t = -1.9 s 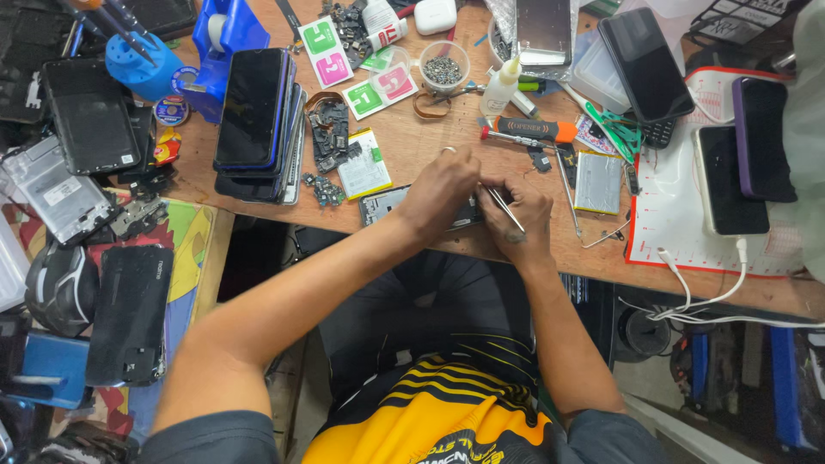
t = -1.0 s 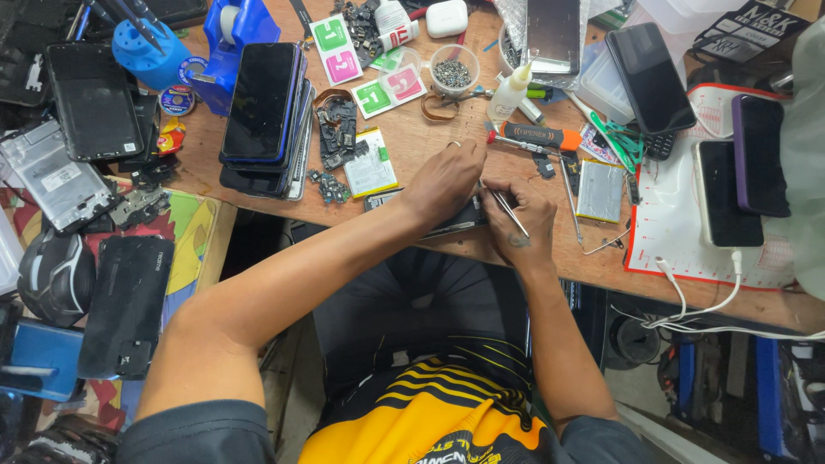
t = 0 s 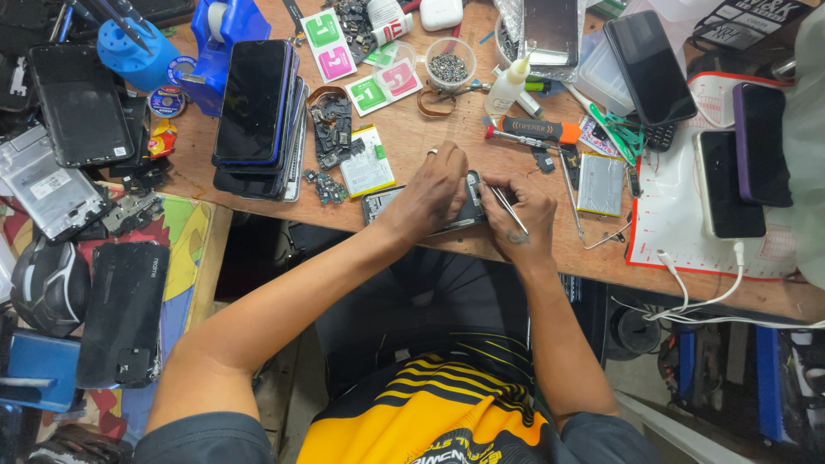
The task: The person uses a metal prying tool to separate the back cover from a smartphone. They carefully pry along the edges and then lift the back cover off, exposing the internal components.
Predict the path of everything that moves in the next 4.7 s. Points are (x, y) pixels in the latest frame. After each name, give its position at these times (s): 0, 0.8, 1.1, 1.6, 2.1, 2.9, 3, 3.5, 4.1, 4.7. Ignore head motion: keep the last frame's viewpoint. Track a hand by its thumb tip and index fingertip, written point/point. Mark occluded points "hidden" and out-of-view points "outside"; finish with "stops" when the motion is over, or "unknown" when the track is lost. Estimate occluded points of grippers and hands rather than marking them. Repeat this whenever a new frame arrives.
left hand: (463, 183)/(461, 169) (471, 165)/(469, 159) (473, 185)/(470, 161) (467, 179)/(463, 172) (469, 180)/(469, 160) (465, 179)/(469, 167) stops

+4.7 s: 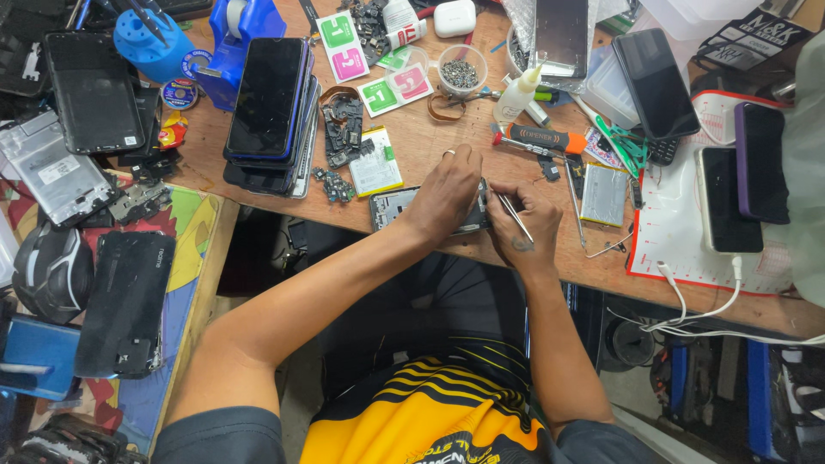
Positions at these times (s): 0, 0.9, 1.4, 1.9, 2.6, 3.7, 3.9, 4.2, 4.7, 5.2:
opened smartphone frame: (429, 211) (431, 211) (439, 217) (438, 218) (439, 220) (475, 177) (470, 177) (455, 180) (445, 183) (446, 186)
metal tweezers (prying tool): (514, 217) (516, 217) (521, 232) (523, 234) (524, 234) (548, 237) (542, 239) (525, 240) (517, 236) (547, 220)
left hand: (470, 187)/(475, 168) (457, 159)/(452, 166) (494, 195)/(489, 188) (495, 190)/(488, 185) (481, 197)/(489, 187) (474, 246)/(474, 231) (490, 253)/(481, 227) (477, 241)/(475, 228) stops
right hand: (490, 192)/(496, 185) (491, 193)/(497, 186) (500, 207)/(505, 197) (497, 207)/(504, 199) (499, 209)/(506, 200) (518, 213)/(525, 206) (510, 214)/(517, 203) (499, 213)/(502, 203) (485, 217)/(490, 199) (517, 190)/(523, 184)

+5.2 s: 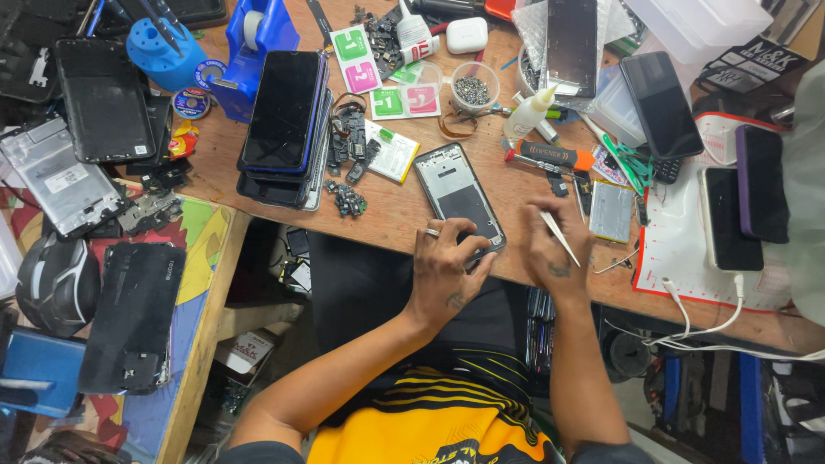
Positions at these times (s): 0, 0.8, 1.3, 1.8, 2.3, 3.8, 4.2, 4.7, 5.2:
metal tweezers (prying tool): (559, 237) (647, 321) (584, 285) (549, 285) (544, 285) (540, 279) (545, 280) (545, 276) (543, 267)
left hand: (491, 258)/(486, 244) (549, 300)/(550, 253) (514, 276)/(522, 252) (506, 257)/(504, 237) (508, 257)/(505, 234) (508, 246)/(503, 229) (506, 238)/(502, 228) (503, 256)/(501, 234) (504, 248)/(505, 226)
right hand: (530, 207)/(535, 200) (651, 279)/(650, 254) (594, 259)/(564, 234) (529, 259)/(533, 255) (526, 258)/(531, 254) (523, 250)/(529, 249) (525, 254)/(531, 252) (526, 250)/(529, 246) (526, 243)/(532, 240)

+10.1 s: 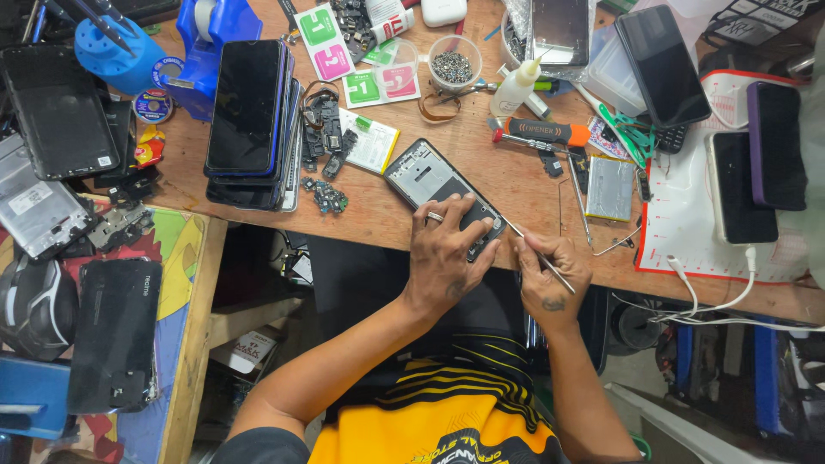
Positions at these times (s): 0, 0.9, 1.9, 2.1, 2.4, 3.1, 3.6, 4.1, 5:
metal tweezers (prying tool): (539, 254) (542, 258) (530, 247) (539, 258) (531, 247) (545, 243) (531, 229) (506, 223) (527, 226)
left hand: (495, 245)/(488, 223) (494, 240)/(485, 220) (494, 241)/(487, 222) (494, 240)/(485, 222) (494, 240)/(485, 223) (493, 241)/(482, 221) (482, 254)/(474, 236) (481, 255)/(477, 235) (506, 254)/(515, 234)
right hand: (520, 239)/(526, 240) (525, 244)/(528, 243) (508, 230)/(513, 226) (521, 239)/(526, 238) (509, 231)/(515, 229) (530, 232)/(534, 228) (494, 221)/(503, 206) (495, 216)/(492, 210) (513, 214)/(516, 202)

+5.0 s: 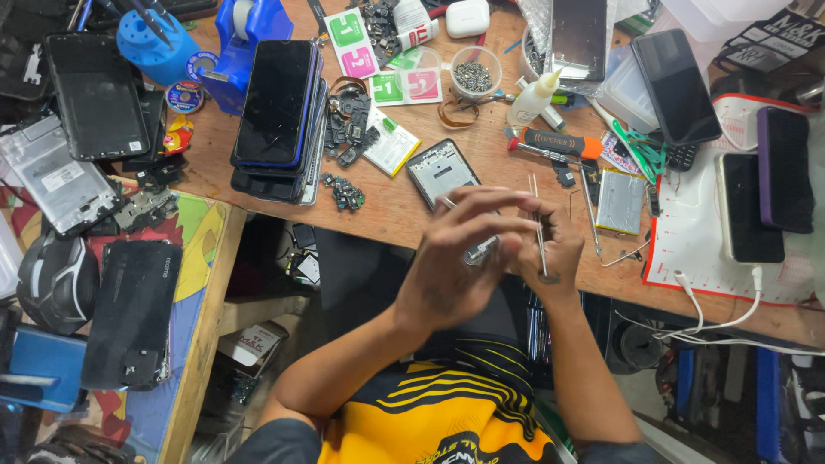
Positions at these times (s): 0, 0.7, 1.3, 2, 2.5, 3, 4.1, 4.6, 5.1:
metal tweezers (prying tool): (539, 228) (550, 227) (550, 244) (539, 278) (537, 276) (531, 276) (539, 276) (536, 268) (533, 262)
left hand: (522, 247)/(531, 228) outside (503, 233)/(490, 194) (501, 241)/(485, 195) (499, 241)/(484, 197) (499, 239)/(484, 200) (499, 237)/(485, 206) stops
right hand: (526, 216)/(529, 205) (530, 212)/(537, 206) (534, 230)/(535, 216) (524, 256)/(534, 259) (523, 255)/(532, 258) (517, 253)/(527, 260) (524, 254)/(532, 260) (521, 244)/(527, 250) (518, 241)/(523, 239)

